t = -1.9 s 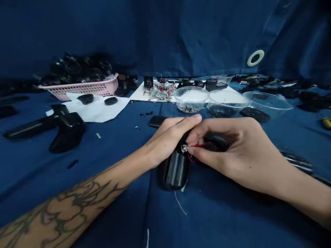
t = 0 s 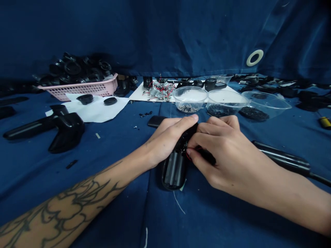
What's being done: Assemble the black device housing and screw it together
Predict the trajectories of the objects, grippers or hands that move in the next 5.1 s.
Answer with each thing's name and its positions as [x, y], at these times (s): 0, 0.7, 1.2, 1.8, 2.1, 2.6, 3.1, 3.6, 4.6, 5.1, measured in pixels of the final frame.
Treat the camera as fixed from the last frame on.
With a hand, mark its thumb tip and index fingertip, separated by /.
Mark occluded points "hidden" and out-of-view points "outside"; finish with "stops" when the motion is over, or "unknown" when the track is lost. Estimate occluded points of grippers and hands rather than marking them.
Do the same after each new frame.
left hand: [201, 120]/[191, 136] [189, 110]/[182, 129] [193, 112]/[192, 131] [196, 111]/[193, 131] [197, 112]/[191, 132] [197, 112]/[191, 131] [198, 116]/[194, 133] [199, 115]/[196, 133] [199, 116]/[195, 134] [197, 115]/[193, 135]
right hand: [194, 148]/[196, 157] [192, 147]/[190, 152] [195, 143]/[197, 151] [191, 148]/[192, 153] [187, 150]/[194, 161] [188, 148]/[189, 157] [190, 147]/[190, 156] [190, 149]/[193, 158] [192, 149]/[198, 160] [191, 147]/[195, 157]

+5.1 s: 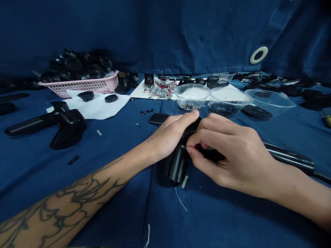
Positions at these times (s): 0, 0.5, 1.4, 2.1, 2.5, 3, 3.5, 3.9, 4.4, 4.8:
black housing half with motor and red wires: [211, 154] [211, 154] [211, 154] [212, 154] [213, 152] [212, 154] hidden hidden hidden [211, 144]
left hand: [200, 112]/[195, 132] [201, 111]/[197, 132] [200, 112]/[196, 132] [202, 112]/[196, 132] [202, 112]/[198, 134] [200, 111]/[197, 130] [201, 109]/[198, 129] [198, 110]/[186, 129] [198, 112]/[185, 130] [193, 108]/[196, 135]
right hand: [194, 145]/[198, 154] [195, 146]/[201, 157] [195, 147]/[198, 155] [195, 147]/[196, 156] [194, 145]/[195, 150] [194, 144]/[194, 150] [192, 148]/[194, 155] [192, 153]/[194, 163] [193, 151]/[188, 163] [192, 144]/[191, 147]

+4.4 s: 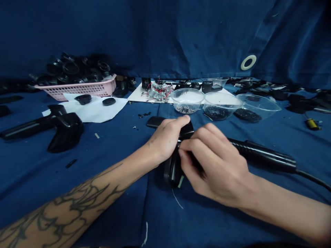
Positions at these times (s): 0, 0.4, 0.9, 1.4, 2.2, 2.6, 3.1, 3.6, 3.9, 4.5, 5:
black housing half with motor and red wires: hidden [206, 144] [207, 145] [207, 148] [206, 148] [205, 149] stops
left hand: [194, 115]/[182, 132] [189, 111]/[192, 137] [194, 113]/[195, 138] [194, 113]/[194, 131] [194, 114]/[195, 132] [196, 116]/[190, 133] [197, 116]/[191, 135] [196, 115]/[192, 136] [196, 117]/[192, 136] [197, 117]/[197, 136] [195, 115]/[185, 133]
right hand: [189, 151]/[185, 162] [188, 145]/[187, 148] [185, 144]/[184, 148] [188, 148]/[186, 153] [188, 148]/[188, 155] [187, 146]/[186, 154] [188, 147]/[184, 152] stops

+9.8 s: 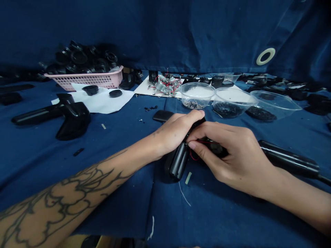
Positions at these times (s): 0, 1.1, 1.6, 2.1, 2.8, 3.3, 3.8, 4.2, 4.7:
black housing with cylindrical handle: [179, 154] [178, 159] [178, 163] [178, 165] [178, 158] [179, 160] stops
black housing half with motor and red wires: [216, 148] [215, 155] [215, 157] [215, 155] [215, 154] [215, 148] [216, 151] stops
right hand: [197, 143]/[191, 148] [196, 147]/[192, 153] [197, 149]/[191, 154] [197, 149]/[195, 157] [196, 146]/[191, 150] [195, 145]/[193, 153] [197, 148]/[196, 156] stops

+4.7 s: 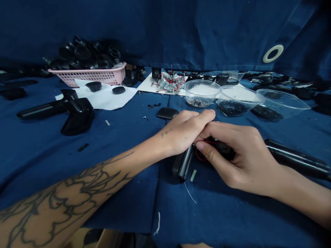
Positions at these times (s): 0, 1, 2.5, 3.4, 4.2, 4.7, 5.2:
black housing with cylindrical handle: [184, 159] [184, 160] [185, 156] [182, 168] [184, 157] [181, 133] [185, 122]
black housing half with motor and red wires: [223, 149] [223, 150] [222, 149] [224, 156] [223, 143] [217, 134] [206, 131]
left hand: [217, 110]/[207, 135] [217, 111]/[209, 137] [218, 110]/[212, 136] [216, 112]/[200, 132] [221, 113]/[207, 134] [204, 94]/[190, 111] [203, 84]/[195, 101]
right hand: [203, 146]/[202, 153] [204, 147]/[205, 154] [205, 146]/[201, 151] [203, 147]/[200, 153] [205, 143]/[193, 147] [203, 132]/[205, 121] [198, 136]/[206, 123]

